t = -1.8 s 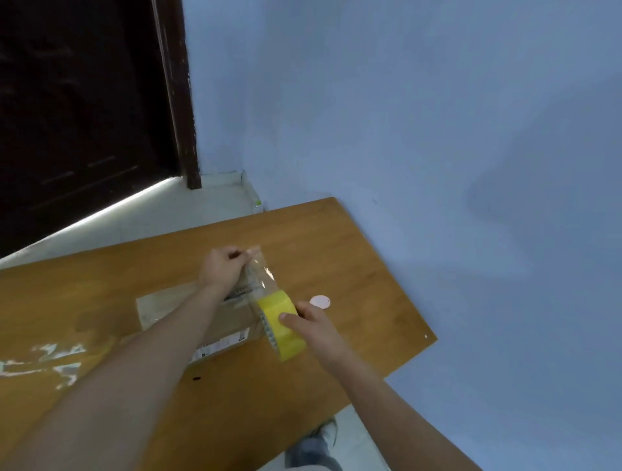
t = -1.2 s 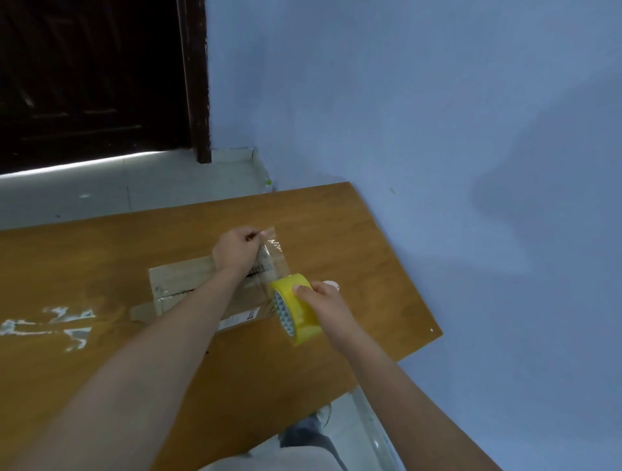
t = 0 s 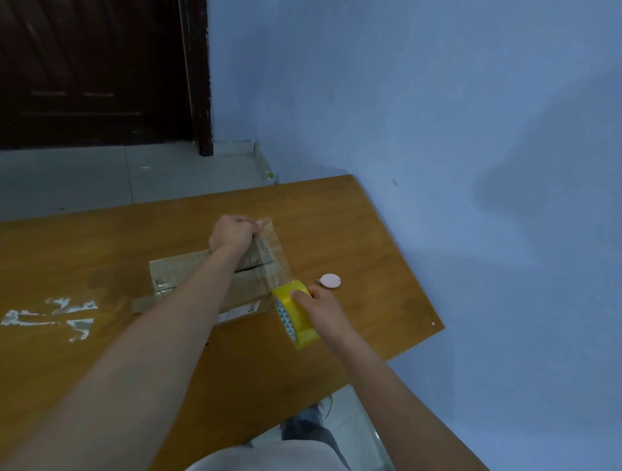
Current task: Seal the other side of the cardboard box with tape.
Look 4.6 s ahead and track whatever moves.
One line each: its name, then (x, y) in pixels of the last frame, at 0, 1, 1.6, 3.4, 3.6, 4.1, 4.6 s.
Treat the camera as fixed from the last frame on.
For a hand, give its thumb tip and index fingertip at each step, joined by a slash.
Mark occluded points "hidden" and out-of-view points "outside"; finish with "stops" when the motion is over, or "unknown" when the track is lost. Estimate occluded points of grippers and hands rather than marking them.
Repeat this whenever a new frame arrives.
left hand: (260, 220)/(257, 225) (262, 221)/(257, 226) (259, 223)/(256, 230) (238, 224)/(237, 225) (242, 229)/(243, 217) (270, 274)/(262, 250) (271, 277)/(262, 248)
right hand: (290, 290)/(298, 305) (291, 296)/(288, 307) (290, 299)/(286, 310) (287, 301)/(295, 312) (285, 300)/(285, 307) (283, 297)/(287, 307) (284, 299)/(280, 313)

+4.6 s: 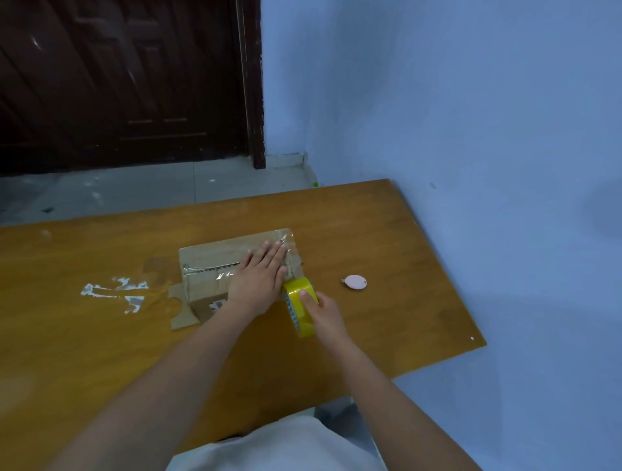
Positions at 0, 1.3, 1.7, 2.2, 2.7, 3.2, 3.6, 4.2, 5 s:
yellow tape roll: (301, 307) (300, 320) (303, 329) (301, 329) (302, 334) (304, 327) (305, 325) (302, 328) (303, 332)
small pink oval cutter: (355, 282) (355, 282) (355, 282) (355, 282) (355, 282) (354, 279) (352, 286) (313, 290) (314, 289)
left hand: (284, 266)/(283, 241) (287, 262)/(282, 239) (286, 264)/(283, 239) (282, 277)/(286, 271) (301, 313)/(284, 266) (306, 310)/(286, 256) stops
right hand: (298, 290)/(293, 302) (301, 307)/(301, 318) (302, 310)/(302, 324) (303, 306)/(310, 323) (305, 307)/(296, 314) (336, 282)/(345, 284) (352, 288)/(356, 280) (302, 293)/(303, 283) (302, 291)/(306, 289)

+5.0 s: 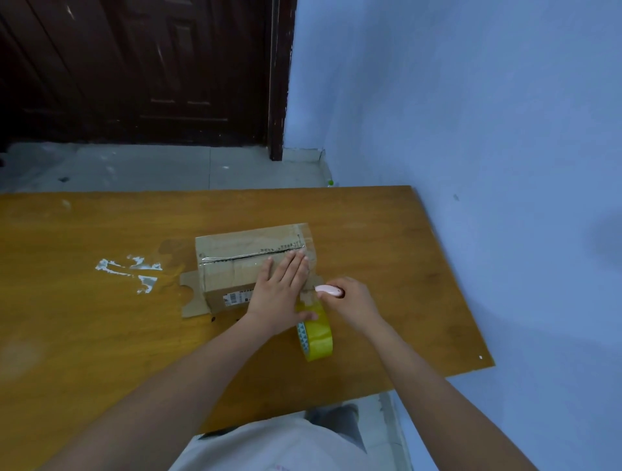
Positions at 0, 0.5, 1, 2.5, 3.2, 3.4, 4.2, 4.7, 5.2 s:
yellow tape roll: (315, 332) (315, 331) (315, 329) (313, 332) (311, 334) (318, 331) (359, 290) (364, 270) (361, 272)
small pink oval cutter: (329, 290) (322, 290) (331, 286) (362, 310) stops
left hand: (322, 311)/(305, 252) (320, 310)/(305, 251) (321, 308)/(304, 251) (307, 282)/(301, 267) (285, 293)/(292, 265) (281, 296)/(291, 270) (291, 246)/(280, 223) (291, 247)/(281, 223) (292, 240)/(282, 225)
right hand: (317, 291)/(321, 289) (311, 292)/(314, 289) (319, 286)/(323, 286) (313, 300)/(315, 306) (316, 302)/(314, 305) (326, 300)/(324, 301) (362, 265)/(361, 264) (336, 266)/(336, 264) (328, 250)/(333, 236)

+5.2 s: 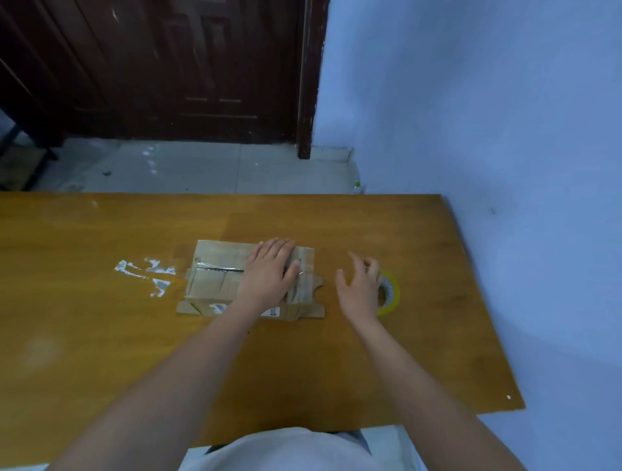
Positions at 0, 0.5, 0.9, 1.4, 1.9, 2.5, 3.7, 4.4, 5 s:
right hand: (338, 268)/(346, 252) (303, 273)/(304, 261) (308, 279)/(305, 264) (311, 306)/(304, 288) (311, 275)/(307, 276) (321, 255)/(321, 257) (307, 251)/(316, 256) (315, 279)/(311, 276) (296, 306)/(290, 298)

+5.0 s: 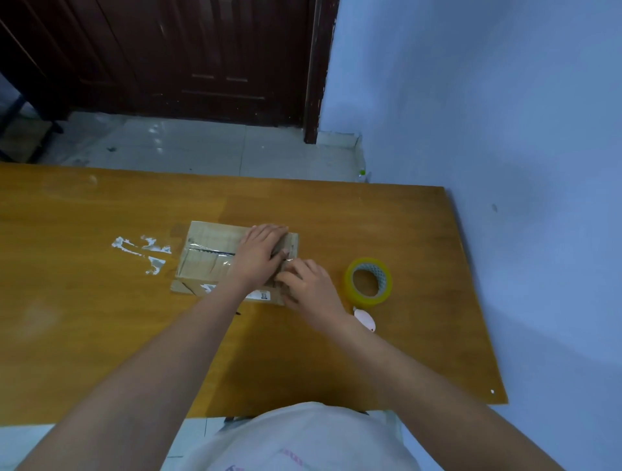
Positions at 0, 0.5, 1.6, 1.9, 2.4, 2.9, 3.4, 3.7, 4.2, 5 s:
cardboard box: (237, 263) (237, 261) (239, 261) (238, 261) (240, 262) (238, 261) (238, 262) (236, 259) (238, 261) (265, 198)
left hand: (286, 246)/(284, 225) (288, 244)/(285, 223) (288, 247)/(284, 228) (286, 247)/(283, 228) (285, 246)/(283, 228) (286, 246)/(284, 226) (285, 246)/(283, 226) (284, 241)/(283, 220) (171, 218)/(149, 225) (204, 225)/(207, 192)
right hand: (285, 290)/(281, 282) (286, 286)/(278, 276) (288, 295)/(298, 273) (291, 305)/(301, 290) (300, 310)/(305, 303) (304, 288)/(307, 288) (298, 281)/(315, 273) (290, 271)/(313, 275) (309, 232)/(307, 251) (323, 226)/(324, 201)

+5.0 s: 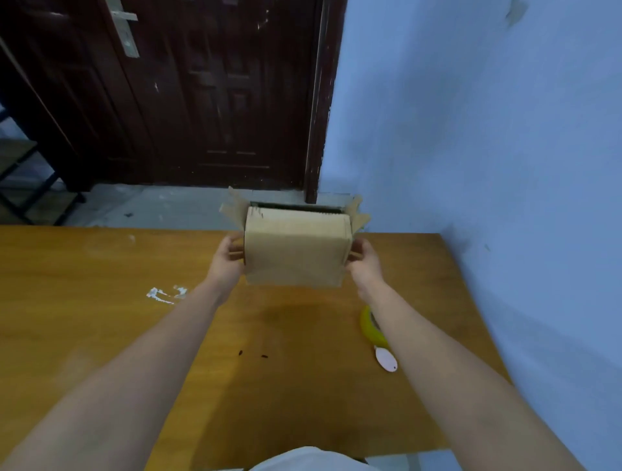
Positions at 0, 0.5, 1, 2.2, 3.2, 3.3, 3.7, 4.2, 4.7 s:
cardboard box: (295, 244) (295, 286) (294, 286) (296, 274) (298, 276) (298, 276) (298, 278) (299, 281) (303, 277)
left hand: (244, 268)/(246, 240) (207, 277)/(217, 267) (284, 269)/(281, 273) (299, 285)/(291, 240) (257, 266)/(255, 258) (261, 265)/(257, 258) (276, 268)/(266, 266) (266, 273)/(252, 237) (270, 273)/(266, 255)
right hand: (344, 267)/(344, 245) (376, 282)/(368, 273) (315, 271)/(313, 269) (336, 257)/(332, 258) (310, 293)/(307, 268) (308, 292)/(308, 257) (335, 250)/(340, 237) (320, 277)/(325, 262) (331, 275)/(340, 255)

